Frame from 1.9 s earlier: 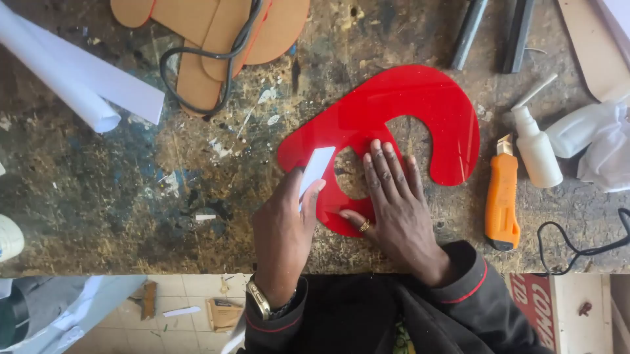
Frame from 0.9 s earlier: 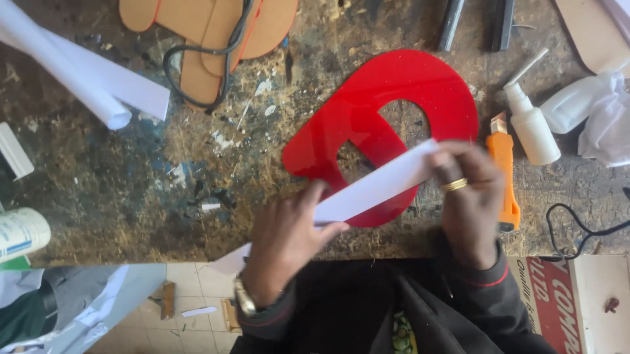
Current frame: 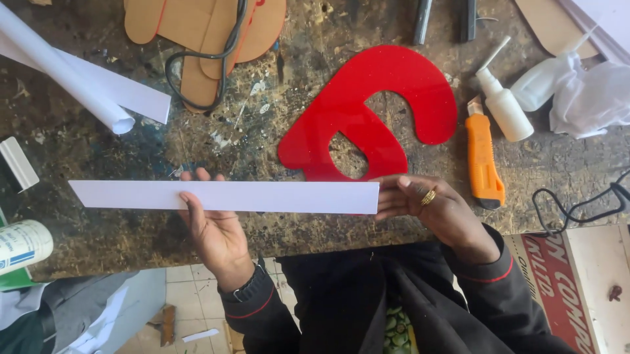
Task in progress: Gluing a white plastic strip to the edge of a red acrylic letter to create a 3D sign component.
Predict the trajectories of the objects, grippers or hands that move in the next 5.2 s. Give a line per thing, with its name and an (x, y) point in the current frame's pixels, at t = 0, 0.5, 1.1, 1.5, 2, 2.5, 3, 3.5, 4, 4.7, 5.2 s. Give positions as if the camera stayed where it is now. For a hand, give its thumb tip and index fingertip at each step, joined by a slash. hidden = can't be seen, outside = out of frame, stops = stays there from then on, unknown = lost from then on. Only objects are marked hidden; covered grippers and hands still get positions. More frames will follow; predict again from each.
long white plastic strip: (226, 196) (189, 186) (289, 231) (282, 231) (262, 231) (274, 211) (276, 190) (271, 190) (263, 194) (261, 201) (259, 198)
left hand: (182, 197)/(178, 187) (224, 224)/(185, 192) (311, 249)/(303, 201) (305, 246)/(301, 194) (300, 218)/(308, 189) (324, 149)/(322, 139) (327, 133)/(324, 130) (329, 134)/(323, 132) (329, 133)/(325, 133) (324, 139)/(321, 134) (317, 141)/(310, 124)
right hand: (405, 178)/(373, 183) (378, 192)/(360, 187) (384, 202)/(374, 137) (369, 186)/(372, 156) (352, 181)/(355, 169) (355, 170)/(361, 130) stops

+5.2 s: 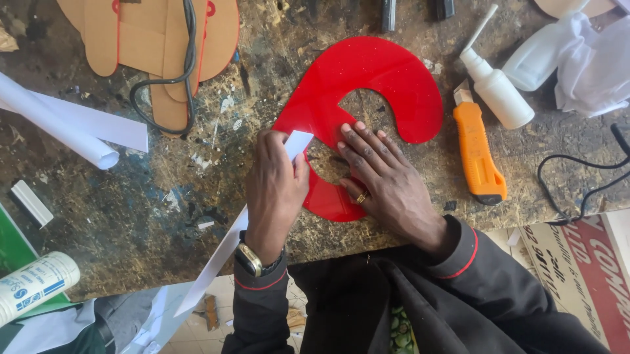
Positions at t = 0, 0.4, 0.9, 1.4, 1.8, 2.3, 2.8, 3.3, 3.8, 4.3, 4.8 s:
long white plastic strip: (243, 224) (266, 224) (263, 224) (236, 230) (256, 225) (252, 223) (248, 225) (251, 223) (248, 226) (247, 223) (246, 222)
left hand: (296, 155)/(286, 138) (337, 169)/(298, 142) (321, 170)/(289, 139) (295, 163)/(297, 145) (305, 151)/(298, 144) (307, 151)/(301, 145) (307, 151)/(303, 146) (301, 156)/(301, 150) stops

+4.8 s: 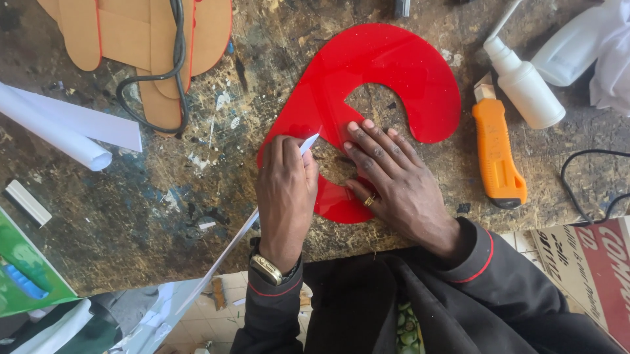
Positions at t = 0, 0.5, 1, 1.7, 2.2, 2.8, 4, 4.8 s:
translucent glue squeeze bottle: (569, 48) (569, 48) (569, 48) (569, 48) (569, 48) (569, 48) (569, 48) (604, 24)
crumpled white cloth: (612, 61) (612, 61) (612, 61) (612, 61) (612, 61) (612, 61) (612, 61) outside
left hand: (303, 154)/(303, 146) (304, 154)/(304, 147) (305, 154)/(304, 148) (308, 147)/(305, 150) (309, 147)/(305, 148) (311, 149)/(305, 148) (308, 147)/(302, 149) (311, 140)/(306, 152)
right hand: (342, 181)/(342, 143) (343, 180)/(343, 143) (342, 180)/(341, 143) (343, 180)/(342, 144) (343, 180)/(343, 144) (343, 179)/(342, 143) (347, 185)/(348, 153) (569, 41)/outside

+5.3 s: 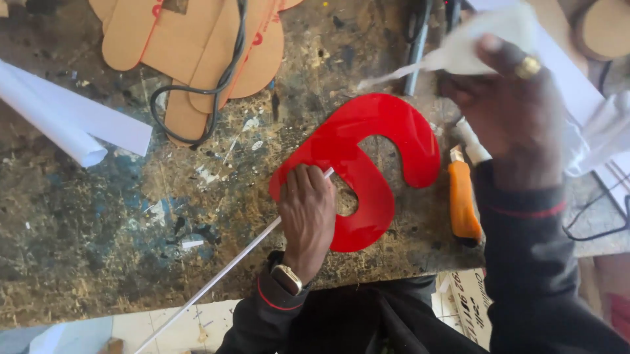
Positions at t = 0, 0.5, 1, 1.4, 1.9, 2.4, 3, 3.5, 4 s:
long white plastic strip: (236, 259) (242, 238) (254, 202) (253, 221) (253, 221) (254, 226) (253, 222) (255, 218) (254, 225)
translucent glue squeeze bottle: (482, 44) (357, 87) (357, 97) (336, 109) (332, 115) (329, 121) (337, 123) (325, 124) (390, 66)
left hand: (323, 175)/(316, 178) (316, 174)/(316, 183) (306, 164)/(314, 177) (315, 181)/(320, 189) (313, 183)/(319, 189) (320, 187)/(319, 194) (313, 187)/(317, 192) (314, 184)/(318, 191) (320, 177)/(324, 188)
right hand: (480, 44)/(465, 25) (336, 89)/(336, 88) (337, 104)/(335, 106) (312, 112)/(314, 114) (304, 113)/(310, 118) (305, 114)/(308, 124) (306, 116)/(312, 121) (297, 111)/(302, 118) (369, 62)/(379, 53)

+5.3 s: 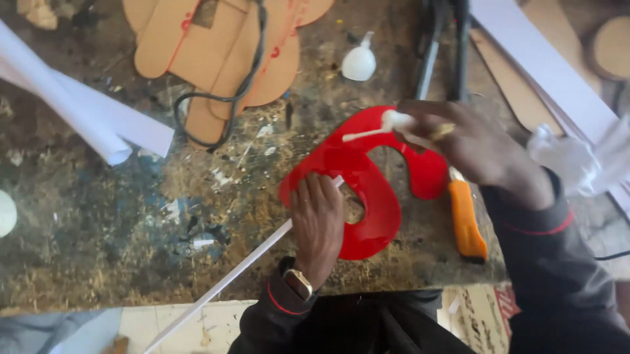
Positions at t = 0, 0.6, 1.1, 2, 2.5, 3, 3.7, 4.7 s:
long white plastic strip: (248, 261) (255, 243) (255, 247) (252, 261) (259, 260) (260, 258) (264, 256) (267, 252)
white spray bottle with long nozzle: (413, 128) (344, 139) (377, 126) (496, 153) stops
left hand: (333, 184)/(326, 187) (333, 188)/(332, 198) (340, 190)/(329, 192) (331, 184)/(326, 186) (332, 180)/(328, 186) (332, 181)/(328, 187) (315, 195)/(328, 187) (321, 185)/(328, 185)
right hand: (429, 134)/(399, 112) (330, 145)/(362, 143) (356, 139)/(382, 137) (366, 182)/(364, 170) (343, 179)/(343, 173) (345, 180)/(341, 173) (352, 171)/(356, 179) (348, 170)/(348, 177)

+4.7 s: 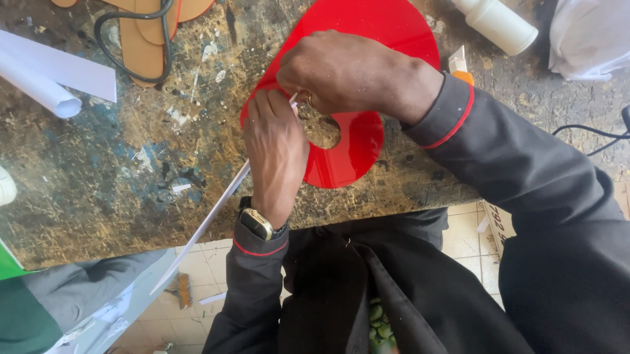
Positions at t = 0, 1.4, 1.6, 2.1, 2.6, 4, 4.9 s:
red acrylic letter: (340, 84) (340, 84) (340, 84) (340, 84) (340, 84) (349, 90) (353, 95)
long white plastic strip: (227, 194) (227, 191) (228, 192) (227, 193) (228, 200) (194, 178) (161, 102)
left hand: (277, 111)/(284, 110) (288, 117)/(284, 112) (287, 108)/(283, 110) (289, 106)/(282, 106) (289, 104)/(283, 106) (292, 100)/(293, 97) (297, 78)/(307, 76)
right hand: (307, 86)/(307, 96) (316, 84)/(319, 96) (315, 86)/(314, 97) (313, 87)/(312, 98) (312, 98)/(302, 93) (370, 164)/(383, 113) (356, 146)/(365, 128)

